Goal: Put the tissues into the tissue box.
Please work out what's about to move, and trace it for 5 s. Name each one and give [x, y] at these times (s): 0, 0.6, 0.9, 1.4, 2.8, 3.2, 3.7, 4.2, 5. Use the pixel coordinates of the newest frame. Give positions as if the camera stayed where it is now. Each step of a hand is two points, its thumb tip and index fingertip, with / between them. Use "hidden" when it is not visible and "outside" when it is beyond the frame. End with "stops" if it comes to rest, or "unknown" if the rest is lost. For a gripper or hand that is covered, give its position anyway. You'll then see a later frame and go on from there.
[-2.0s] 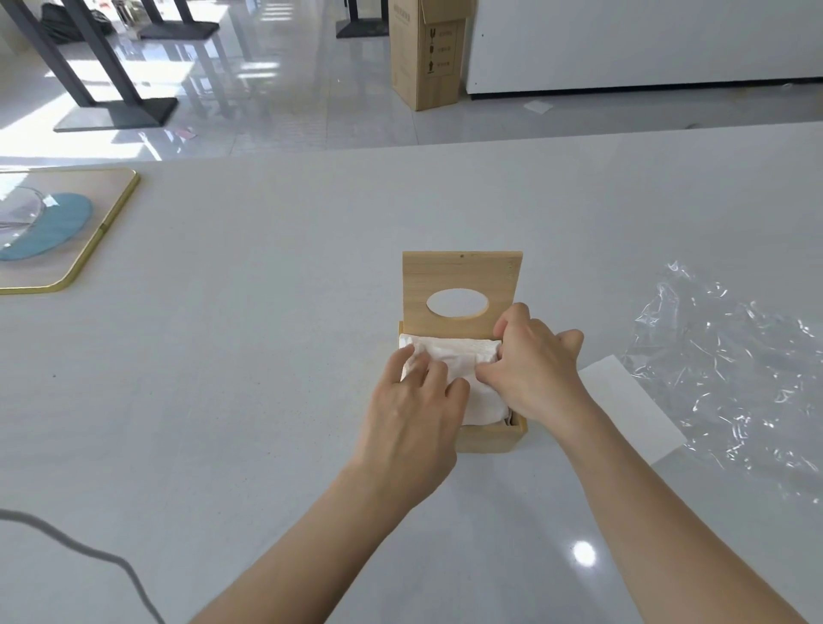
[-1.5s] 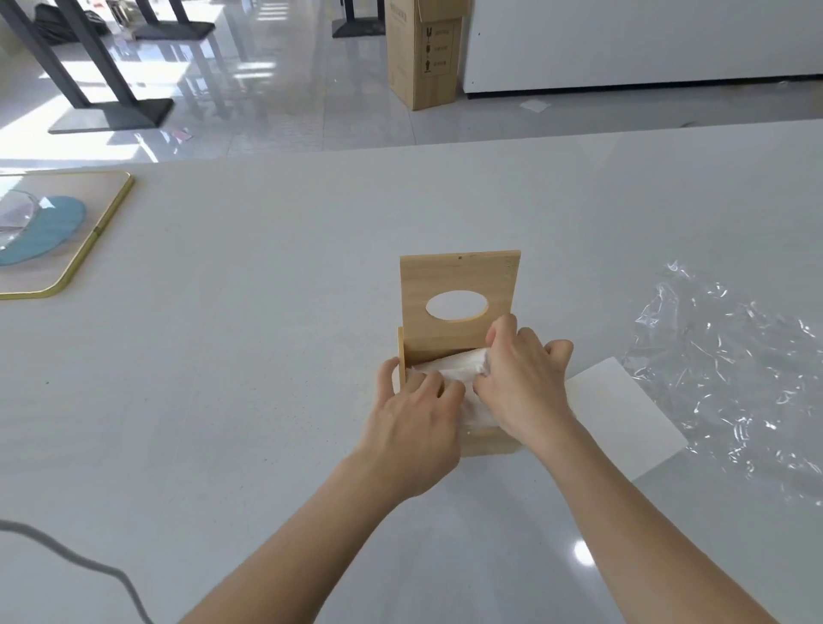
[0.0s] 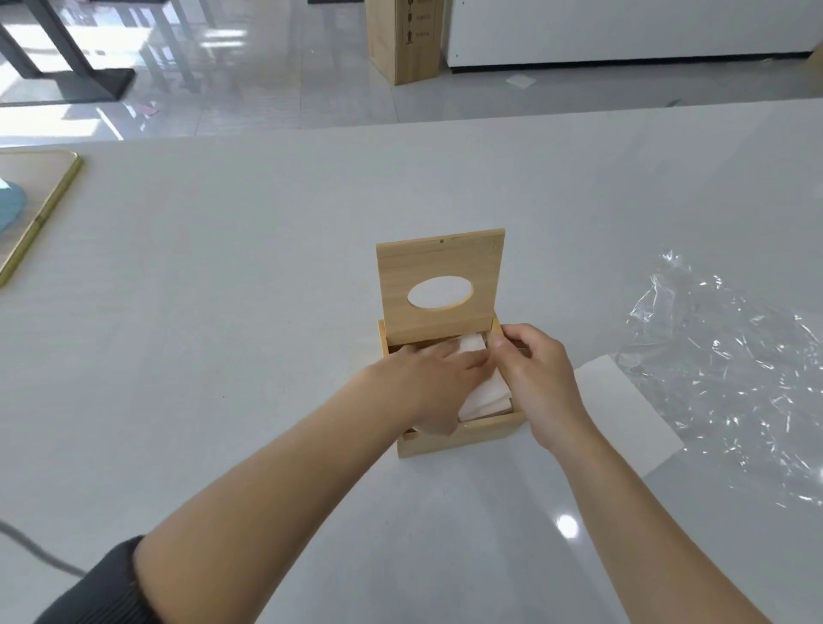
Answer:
stack of white tissues: [622, 414] [622, 414] [622, 414] [622, 414] [617, 429] [637, 415] [609, 460] [470, 378] [449, 375]
left hand: [451, 401]/[501, 350] [457, 389]/[502, 397] [463, 397]/[509, 394] [473, 403]/[470, 366] [608, 429]/[577, 414] [629, 434]/[600, 383] [584, 436]/[545, 418] [424, 364]/[417, 377] [387, 359]/[376, 373]
right hand: [494, 332]/[481, 334] [496, 333]/[483, 338] [493, 332]/[481, 337] [493, 330]/[482, 334] [607, 415]/[615, 391] [664, 433]/[635, 385] [632, 441]/[606, 394] [508, 345]/[520, 323] [483, 340]/[507, 326]

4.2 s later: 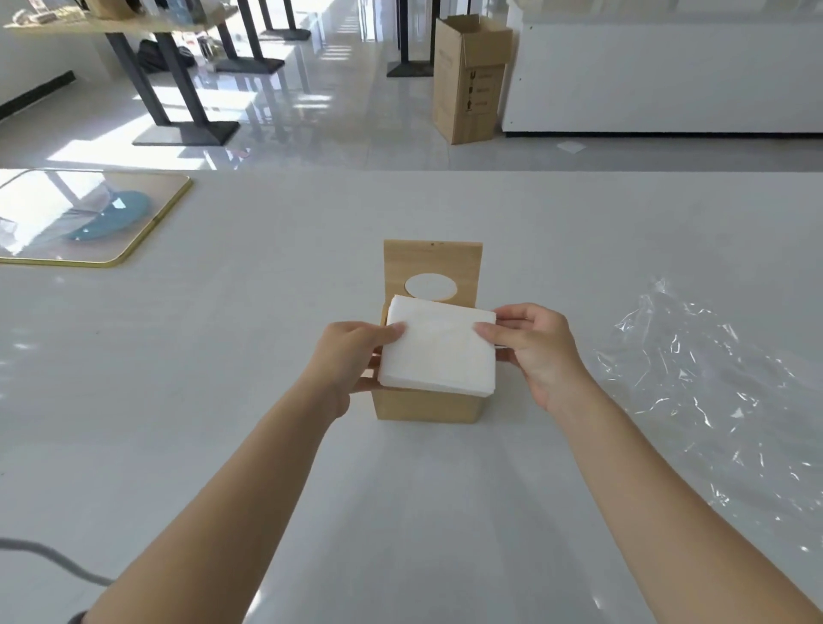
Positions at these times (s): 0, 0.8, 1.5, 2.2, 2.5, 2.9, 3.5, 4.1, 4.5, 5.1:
wooden tissue box with hinged lid: [431, 367] [431, 367] [431, 367] [429, 355] [432, 353] [436, 351] [438, 355] [431, 353] stops
left hand: [404, 330]/[401, 345] [381, 330]/[372, 343] [383, 328]/[376, 323] [414, 351]/[408, 354] [432, 344]/[412, 328] [433, 368]/[398, 331] [449, 364]/[454, 323] [438, 364]/[445, 321] [425, 362]/[438, 325] [383, 301]/[387, 299]
right hand: [474, 328]/[489, 315] [459, 327]/[479, 317] [462, 330]/[467, 328] [463, 328]/[467, 329] [460, 327]/[460, 318] [453, 335]/[469, 293] [470, 351]/[476, 326] [426, 398]/[451, 331] [433, 369]/[441, 335] [471, 303]/[476, 291]

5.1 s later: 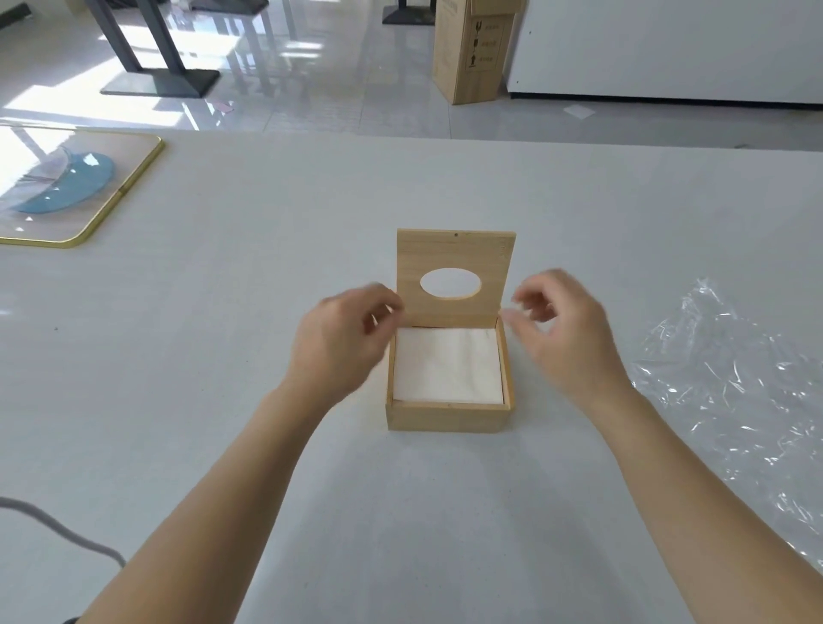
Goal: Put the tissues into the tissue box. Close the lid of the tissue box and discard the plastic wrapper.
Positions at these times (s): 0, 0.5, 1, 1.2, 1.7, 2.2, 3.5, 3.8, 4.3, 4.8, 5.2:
clear plastic wrapper: [739, 414] [739, 414] [739, 414] [739, 414] [739, 414] [739, 414] [790, 454] [754, 453] [776, 465] [714, 460] [697, 464]
left hand: [397, 310]/[401, 308] [398, 314]/[408, 297] [387, 310]/[413, 305] [415, 356]/[401, 302] [419, 375]/[407, 307] [457, 346]/[418, 277] [733, 392]/[644, 316] [670, 379]/[620, 335] [742, 568]/[735, 530] [602, 476]/[625, 474] [624, 445]/[617, 435]
right hand: [502, 314]/[509, 300] [495, 310]/[492, 296] [493, 321]/[490, 303] [484, 345]/[471, 328] [483, 350]/[476, 322] [520, 353]/[553, 296] outside outside [781, 523]/[786, 509] [816, 492]/[761, 458] outside/[799, 486]

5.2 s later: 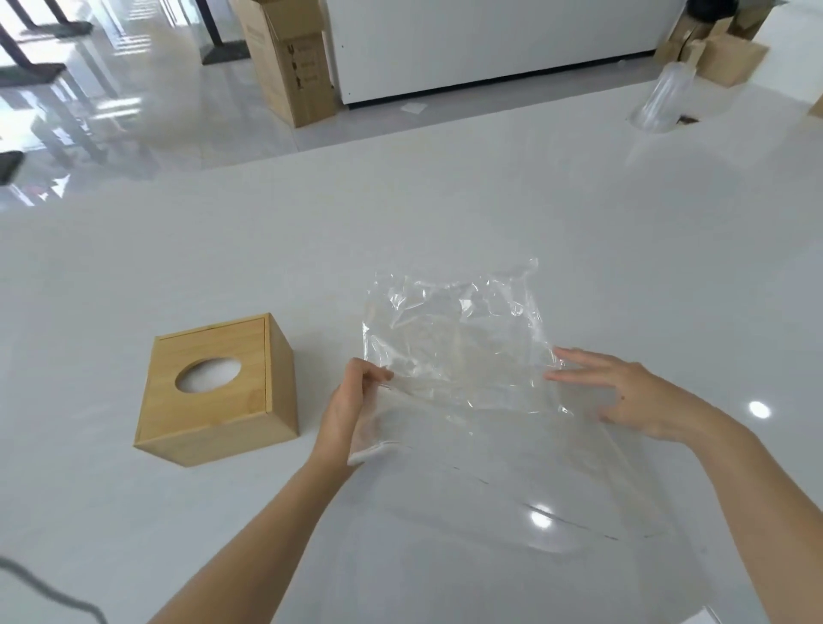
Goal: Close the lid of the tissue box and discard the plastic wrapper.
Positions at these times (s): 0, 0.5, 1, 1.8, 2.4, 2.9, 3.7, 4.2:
clear plastic wrapper: [469, 386] [464, 345] [464, 370] [435, 521] outside outside [474, 617] [469, 618]
left hand: [392, 395]/[397, 387] [391, 368]/[382, 400] [377, 402]/[367, 382] [410, 561]/[398, 555] outside outside outside/[462, 615] outside
right hand: [600, 409]/[540, 373] [548, 373]/[572, 405] [541, 387]/[526, 370] [442, 532]/[489, 540] outside outside outside/[487, 600] outside/[483, 594]

